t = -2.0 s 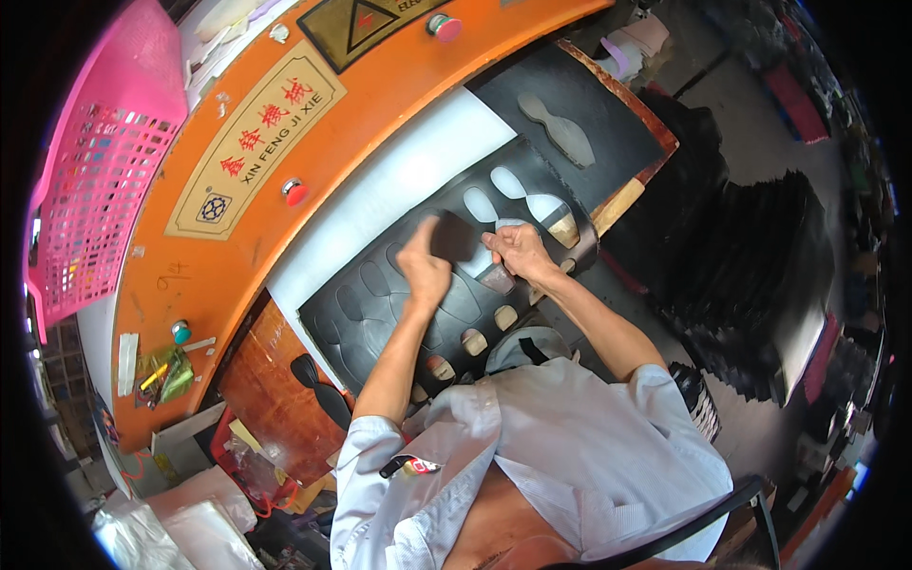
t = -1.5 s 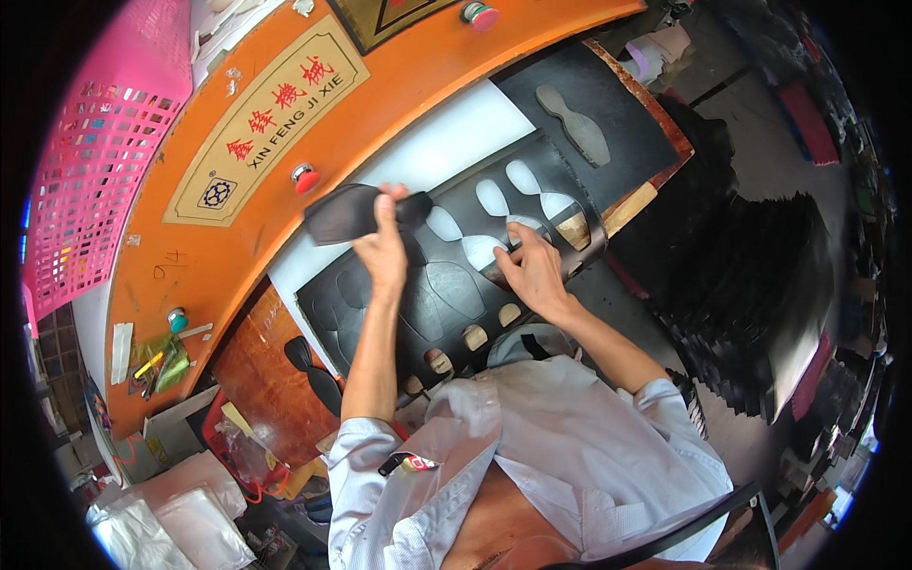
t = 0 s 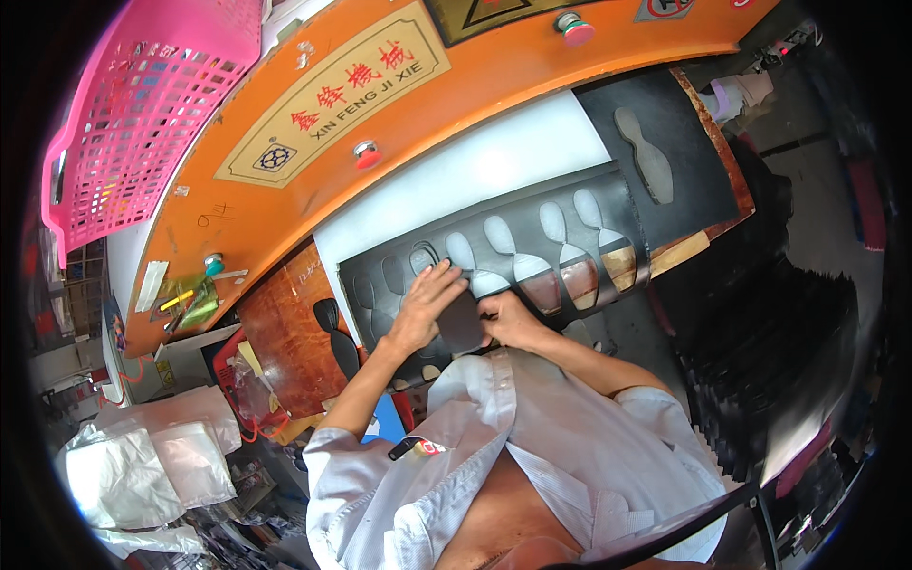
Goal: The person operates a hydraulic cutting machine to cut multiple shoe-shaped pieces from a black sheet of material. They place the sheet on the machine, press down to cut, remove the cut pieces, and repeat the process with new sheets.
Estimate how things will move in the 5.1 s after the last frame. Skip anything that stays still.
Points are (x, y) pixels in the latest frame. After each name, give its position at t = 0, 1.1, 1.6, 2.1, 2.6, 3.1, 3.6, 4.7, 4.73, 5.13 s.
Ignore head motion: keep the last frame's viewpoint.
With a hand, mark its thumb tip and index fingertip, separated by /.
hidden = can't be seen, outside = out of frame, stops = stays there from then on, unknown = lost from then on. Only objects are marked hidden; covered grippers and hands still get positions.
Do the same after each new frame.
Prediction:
stack of black cut soles: (449, 302) (399, 304) (414, 313) (346, 315) (393, 327) (279, 293) (432, 254) (435, 281) stops
left hand: (438, 304)/(456, 273) (396, 305)/(408, 286) (416, 320)/(424, 294) (353, 314)/(356, 294) (387, 342)/(405, 316) (306, 293)/(310, 283) (415, 293)/(422, 271) (432, 285)/(420, 267) (434, 285)/(421, 268) (446, 284)/(431, 276)
right hand: (477, 327)/(473, 324) (456, 331)/(456, 324) (446, 333)/(443, 334) (439, 345)/(440, 336) (423, 343)/(423, 345) (423, 337)/(427, 338) (432, 238)/(426, 240) (430, 252)/(433, 251) (428, 257)/(432, 255) (426, 246)/(427, 241)

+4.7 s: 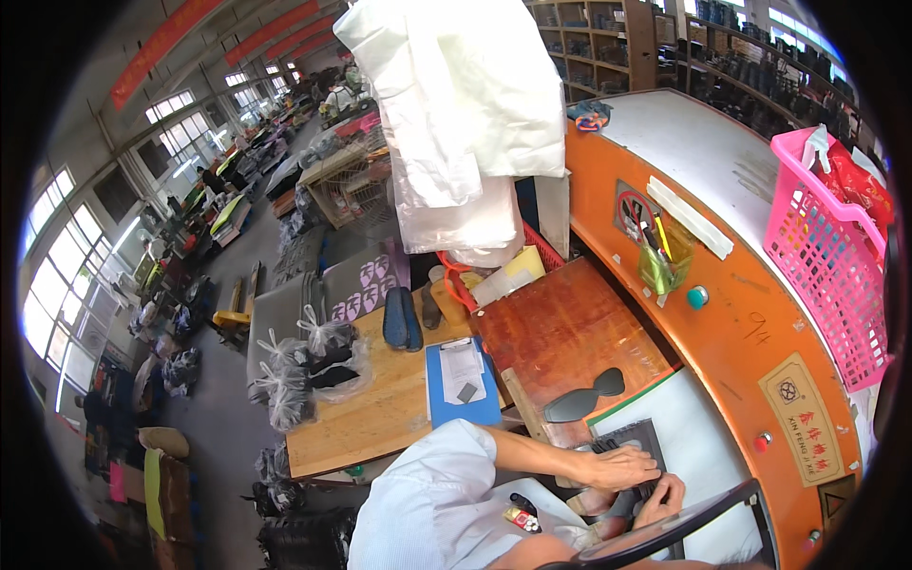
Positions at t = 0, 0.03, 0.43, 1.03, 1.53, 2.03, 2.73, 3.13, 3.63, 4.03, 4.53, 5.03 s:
black sheet with sole-shaped cutouts: (620, 502) (620, 502) (620, 502) (620, 502) (620, 502) (620, 502) (620, 502) (613, 537) (610, 516) outside outside outside
stack of black cut soles: (637, 487) (636, 487) (637, 489) (588, 394) (597, 391) (589, 396) (586, 396) (586, 396) hidden hidden hidden hidden
left hand: (630, 483)/(648, 471) (629, 483)/(646, 472) (631, 494)/(640, 481) (598, 393)/(586, 386) (604, 397)/(607, 370) (572, 425)/(581, 372) (565, 415)/(576, 377) (576, 441)/(570, 445) (595, 439)/(584, 428) (594, 533)/(595, 523) outside outside
right hand: (662, 480)/(660, 480) (660, 481)/(657, 480) (668, 477)/(667, 474) (652, 501)/(651, 501) (648, 502)/(650, 501) (646, 502)/(649, 502) (643, 497)/(647, 496) outside outside outside outside outside/(164, 569)

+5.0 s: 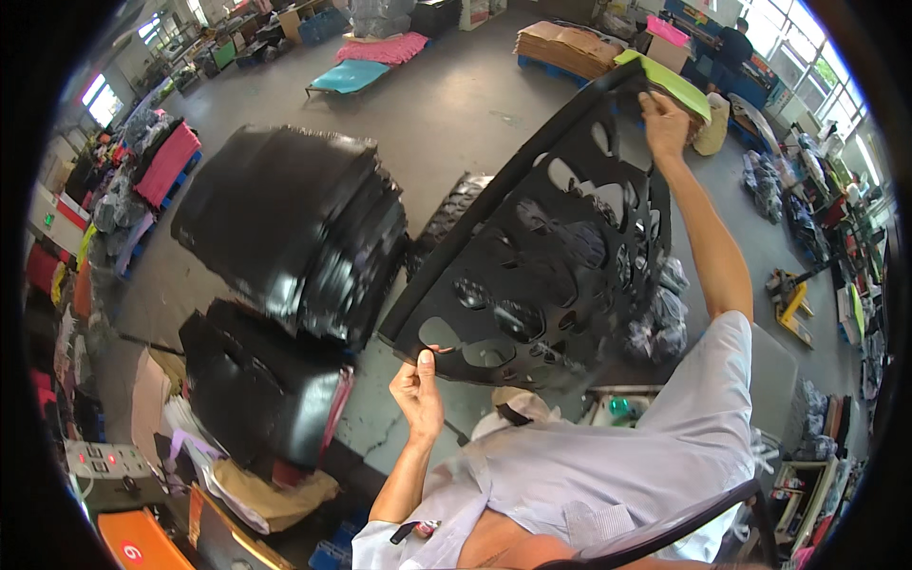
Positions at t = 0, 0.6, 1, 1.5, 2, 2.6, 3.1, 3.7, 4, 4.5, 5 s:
black sheet with sole-shaped cutouts: (542, 256) (512, 242) stops
large glossy black sheet: (271, 207) (271, 207) (271, 207) (277, 214) (271, 221) (236, 214) (228, 208) (139, 287) (191, 338) (348, 441) (453, 487)
left hand: (425, 353)/(436, 351) (391, 375)/(385, 376) (324, 281)/(316, 274) (341, 211)/(320, 195) (238, 216)/(243, 232) (208, 195)/(200, 225) (212, 169)/(208, 199) (85, 209)/(64, 192) (116, 288)/(116, 252) (262, 453)/(231, 422) (408, 538)/(407, 538)
right hand: (639, 96)/(645, 94) (488, 319)/(485, 321) (389, 200)/(389, 196) (354, 165)/(354, 172) (370, 167)/(380, 161) (363, 163)/(372, 174) (246, 163)/(257, 171) (111, 190)/(130, 190) (115, 285)/(135, 276) (218, 470)/(229, 462) outside/(384, 553)

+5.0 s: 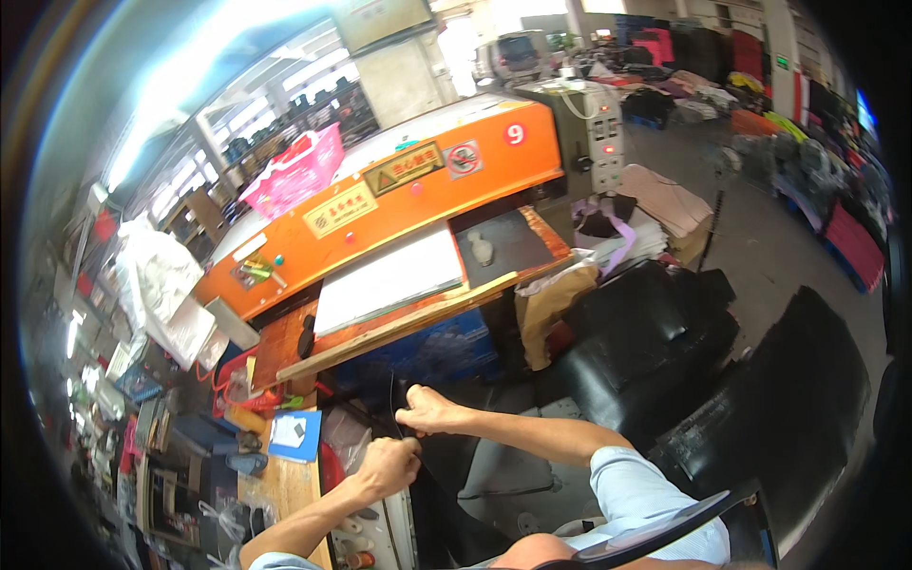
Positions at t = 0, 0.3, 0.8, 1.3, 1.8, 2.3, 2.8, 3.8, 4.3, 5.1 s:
large glossy black sheet: (435, 499) (439, 435) (461, 431) (473, 477) (473, 490) (431, 508) (386, 456) (369, 399) (370, 405) (388, 260)
left hand: (415, 456)/(417, 454) (404, 417)/(405, 415) (412, 436)/(414, 432) (479, 484)/(467, 484) (480, 504)/(475, 503) (444, 502)/(442, 501) (389, 479)/(385, 479) (383, 432)/(386, 438) (356, 422)/(352, 418) (362, 240)/(355, 219)
right hand: (400, 415)/(419, 427) (436, 477)/(437, 453) (513, 406)/(524, 400) (494, 457)/(500, 444) (507, 459)/(503, 440) (455, 484)/(455, 473) (388, 420)/(392, 420) (367, 370)/(372, 368) (394, 379)/(392, 377) (468, 344)/(476, 349)

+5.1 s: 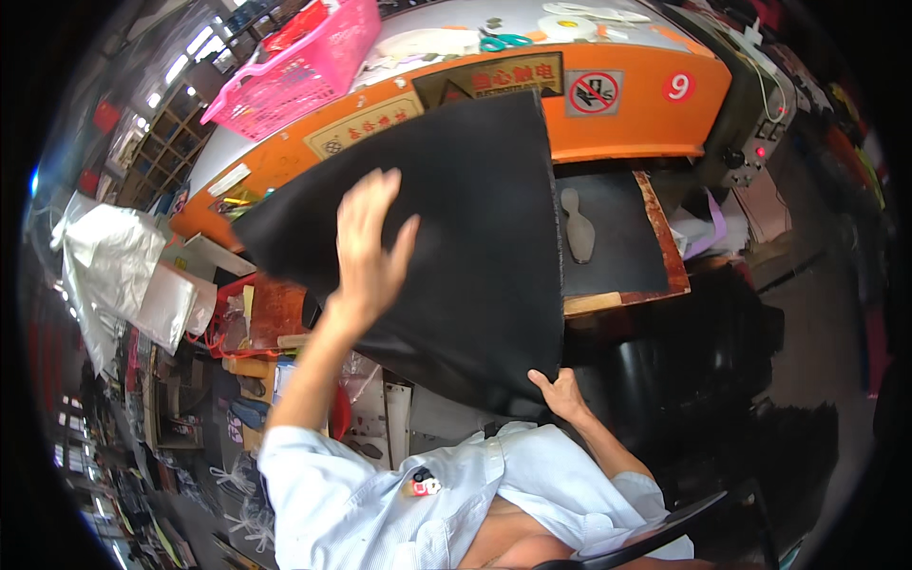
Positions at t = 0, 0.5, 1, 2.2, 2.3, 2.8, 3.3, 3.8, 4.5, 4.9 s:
large glossy black sheet: (442, 256) (485, 288) (448, 283) (435, 237) (433, 238) (433, 239) (433, 242) (438, 236) (439, 245) (439, 245)
grey sole-shaped cutting die: (577, 227) (577, 227) (577, 227) (577, 227) (577, 227) (577, 227) (577, 227) (577, 227) (587, 226) (397, 236)
left hand: (400, 227)/(388, 190) (380, 356)/(395, 352) (347, 279)/(344, 300) (342, 261)/(348, 270) (341, 263)/(342, 263) (332, 271)/(330, 266) (334, 283)/(330, 274) (340, 292)/(341, 288) (331, 297)/(332, 305) (338, 295)/(335, 307)
right hand: (530, 377)/(534, 374) (611, 365)/(612, 371) (568, 264)/(578, 276) (543, 225)/(561, 221) (547, 231)/(561, 224) (543, 253)/(557, 267) (548, 259)/(562, 267) (554, 254)/(562, 260) (590, 257)/(601, 228) (405, 269)/(416, 239)

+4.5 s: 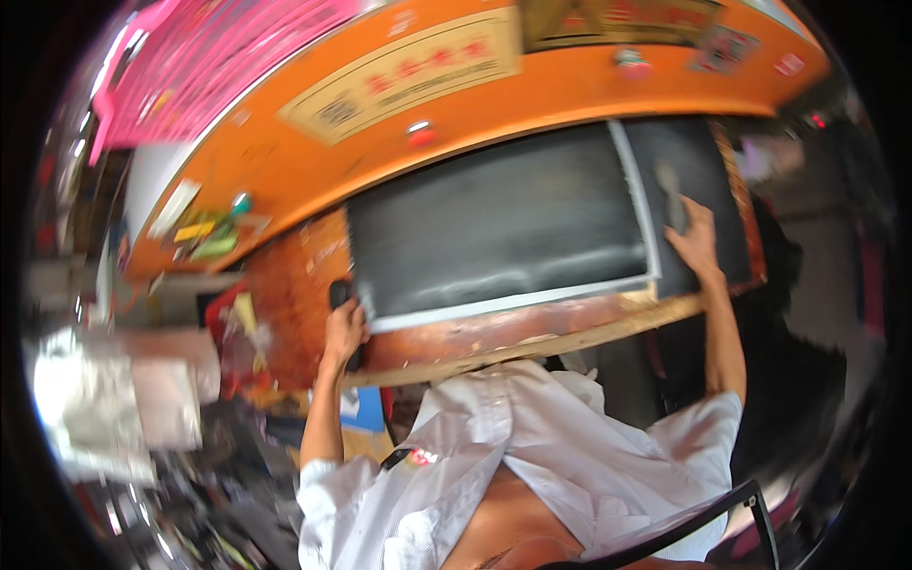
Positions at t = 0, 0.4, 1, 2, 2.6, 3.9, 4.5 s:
grey sole-shaped cutting die: (673, 197) (456, 235) (366, 246) hidden hidden (425, 285) (398, 215)
wooden sliding table with white cutting board: (484, 245) (484, 245) (484, 245) (466, 204) (463, 208) (457, 285) (455, 237)
left hand: (360, 308)/(363, 317) (370, 306)/(370, 320) (377, 304)/(375, 312) (376, 251)/(377, 257) (379, 248)/(382, 253) (399, 344)/(388, 323) (388, 306)/(388, 299)
right hand: (671, 230)/(682, 197) (470, 274)/(478, 230) (376, 278)/(385, 240) (610, 143)/(609, 149) (506, 235)/(511, 229) (424, 327)/(438, 288) (577, 145)/(578, 152)

